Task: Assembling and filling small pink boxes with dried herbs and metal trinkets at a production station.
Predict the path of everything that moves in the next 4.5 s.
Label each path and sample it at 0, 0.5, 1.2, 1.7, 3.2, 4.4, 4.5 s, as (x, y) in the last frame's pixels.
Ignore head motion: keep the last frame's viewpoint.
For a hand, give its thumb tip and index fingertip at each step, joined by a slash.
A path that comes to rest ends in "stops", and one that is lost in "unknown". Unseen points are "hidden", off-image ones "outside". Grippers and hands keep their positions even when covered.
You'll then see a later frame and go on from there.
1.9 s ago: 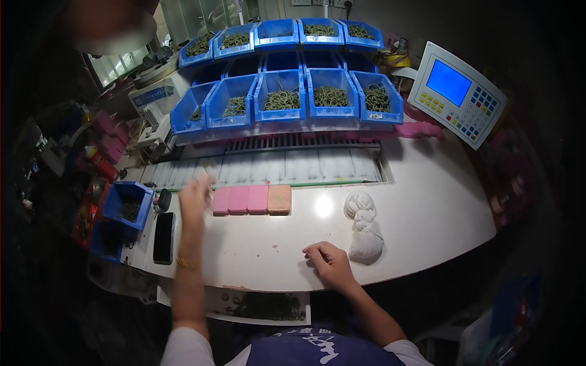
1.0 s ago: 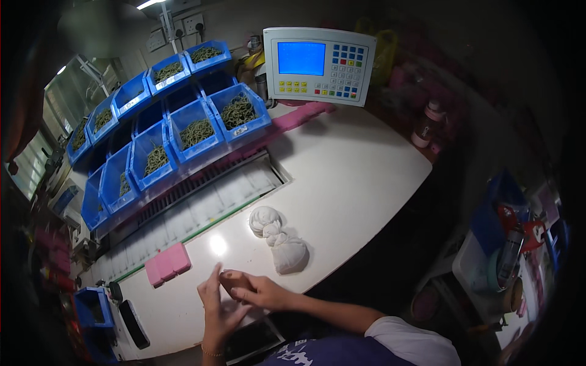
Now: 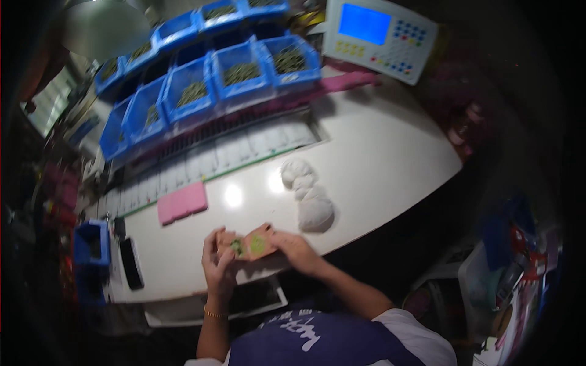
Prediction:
orange rubber mold: (249, 244) (248, 248) (253, 244) (247, 251) (228, 264) (247, 261) (247, 261)
knotted white cloth pouch: (308, 196) (308, 196) (308, 196) (308, 196) (263, 255) (314, 210) (314, 210)
green Y-shaped wax piece: (236, 246) (239, 248) (258, 246) (251, 216) stops
left hand: (236, 252)/(223, 231) (244, 256)/(235, 234) (262, 252)/(254, 232) (251, 262)/(237, 241) (210, 242)/(236, 235) (252, 267)/(249, 256) (252, 268)/(248, 256)
right hand: (272, 240)/(262, 241) (268, 245)/(264, 226) (266, 241)/(266, 236) (262, 235)/(265, 216) (287, 277)/(257, 264) (262, 262)/(259, 253) (263, 262)/(259, 253)

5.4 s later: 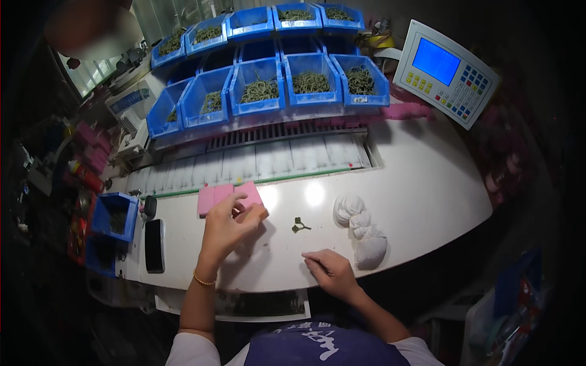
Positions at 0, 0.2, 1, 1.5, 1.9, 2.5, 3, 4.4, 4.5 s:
orange rubber mold: (254, 214) (268, 219) (208, 163) (183, 171) (183, 171) (183, 171) (183, 171) hidden hidden
pink rubber mold: (249, 193) (249, 193) (249, 193) (259, 213) (298, 263) (297, 271) (284, 267) (272, 277) (269, 276)
green Y-shaped wax piece: hidden hidden hidden hidden hidden hidden (269, 269) (310, 236) (310, 236)
left hand: (256, 220)/(244, 196) (270, 227)/(259, 204) (220, 166)/(204, 158) (266, 215)/(257, 197) (297, 273)/(290, 244) (293, 279)/(286, 253) (267, 272)/(254, 245) (270, 275)/(269, 249) (264, 272)/(270, 248)
right hand: (309, 263)/(306, 257) (310, 265)/(307, 257) (307, 268)/(306, 259) (304, 267)/(302, 258) (301, 264)/(289, 248) (307, 263)/(293, 253) (313, 261)/(312, 242) (296, 288)/(297, 270) (290, 294)/(291, 278)

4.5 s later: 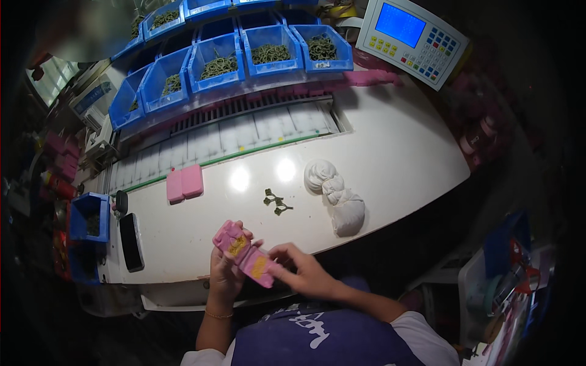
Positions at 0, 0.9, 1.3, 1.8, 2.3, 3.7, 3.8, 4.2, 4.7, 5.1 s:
pink rubber mold: (245, 253) (259, 262) (254, 243) (264, 249) (269, 247) (110, 174) stops
pink rubber mold: (192, 181) (192, 181) (192, 181) (192, 181) (192, 181) (221, 199) (228, 213) (264, 247) (262, 248) (258, 250)
knotted white cloth pouch: (337, 197) (274, 241) (278, 267) (338, 199) stops
left hand: (240, 250)/(243, 226) (232, 232)/(261, 233) (234, 231)/(254, 223) (256, 239)/(267, 234) (264, 253)/(256, 241) (232, 203)/(211, 180) (242, 218)/(219, 195) (273, 259)/(260, 230) (260, 260)/(244, 235) (240, 256)/(233, 240)
right hand: (272, 272)/(270, 255) (294, 263)/(270, 250) (306, 281)/(278, 274) (281, 249)/(278, 225) (282, 251)/(277, 239) (286, 248)/(281, 242) (286, 246)/(281, 240) (270, 241)/(257, 228) (284, 239)/(275, 227) (283, 243)/(278, 219)

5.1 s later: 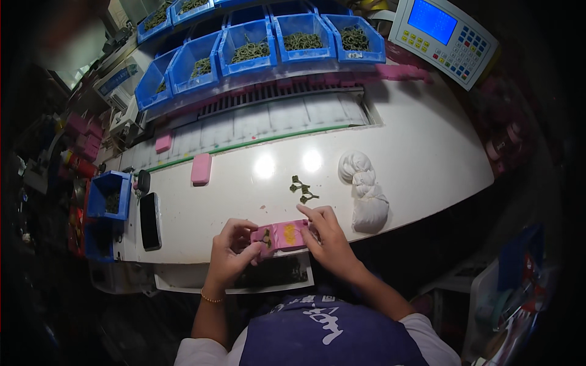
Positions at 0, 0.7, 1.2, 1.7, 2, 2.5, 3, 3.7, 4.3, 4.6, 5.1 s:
pink rubber mold: (279, 237) (293, 228) (283, 237) (272, 243) (254, 235) (267, 234) (281, 224) (301, 237) (241, 223) (224, 126) (229, 121)
knotted white cloth pouch: (364, 190) (364, 190) (364, 190) (364, 190) (364, 190) (344, 175) (294, 253) (377, 182) stops
green Y-shaped wax piece: (265, 239) (278, 233) (287, 229) (292, 201) stops
left hand: (260, 242)/(255, 225) (291, 239)/(279, 219) (273, 241)/(272, 229) (272, 248)/(258, 217) (218, 211)/(256, 202) (244, 198)/(278, 201) (261, 201)/(285, 197) (295, 236)/(297, 227) (246, 226)/(235, 208) (233, 129)/(219, 120) (307, 222)/(308, 207)
right hand: (305, 232)/(302, 208) (293, 236)/(294, 229) (292, 226)/(295, 230) (290, 238)/(293, 216) (278, 256)/(287, 234) (353, 199)/(343, 171) (315, 280)/(282, 266) (306, 240)/(303, 223) (322, 206)/(321, 194) (319, 203)/(323, 197) (316, 214)/(322, 211)

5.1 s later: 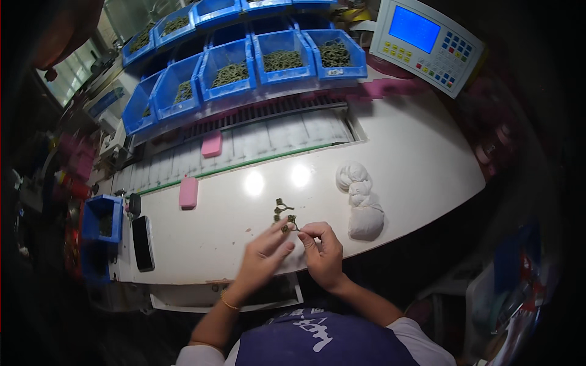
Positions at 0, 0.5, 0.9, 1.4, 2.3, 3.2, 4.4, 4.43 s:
green Y-shaped wax piece: (282, 206) (282, 206) (282, 206) (282, 206) (291, 220) (293, 233) (301, 262) (301, 262)
green Y-shaped wax piece: (292, 225) (295, 251) (297, 253) (310, 258) hidden hidden hidden hidden
left hand: (291, 243)/(292, 228) (296, 262)/(306, 265) (291, 266)/(301, 263) (293, 266)/(298, 265) (284, 243)/(297, 234) (278, 256)/(300, 261) (291, 268)/(300, 271) (291, 269)/(300, 272)
right hand: (300, 235)/(305, 232) (299, 253)/(288, 241) (301, 251)/(292, 239) (296, 261)/(294, 250) (296, 224)/(304, 219) (302, 238)/(304, 229) (301, 250)/(301, 254) (301, 251)/(300, 254)

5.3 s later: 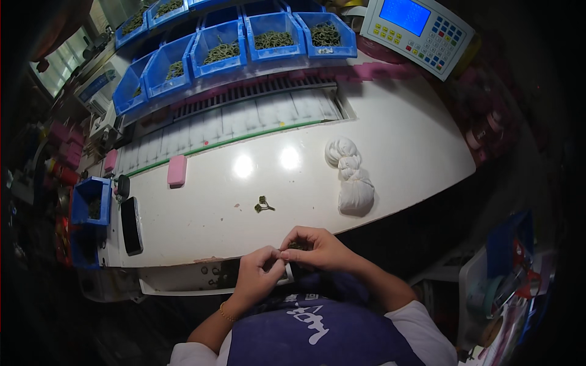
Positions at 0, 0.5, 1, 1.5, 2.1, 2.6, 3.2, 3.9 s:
green Y-shaped wax piece: (264, 205) (264, 205) (267, 210) (269, 216) (280, 229) (280, 232) hidden hidden
left hand: (282, 261)/(279, 262) (263, 241)/(262, 232) (265, 210)/(268, 205) (257, 219)/(259, 217) (267, 228)/(271, 232) (269, 232)/(273, 236) (275, 234)/(275, 236) (237, 276)/(233, 279)
right hand: (285, 253)/(283, 248) (296, 227)/(290, 223) (300, 222)/(292, 221) (281, 208)/(268, 211) (282, 217)/(274, 208) (282, 222)/(273, 210) (281, 230)/(276, 214) (136, 96)/(136, 92)

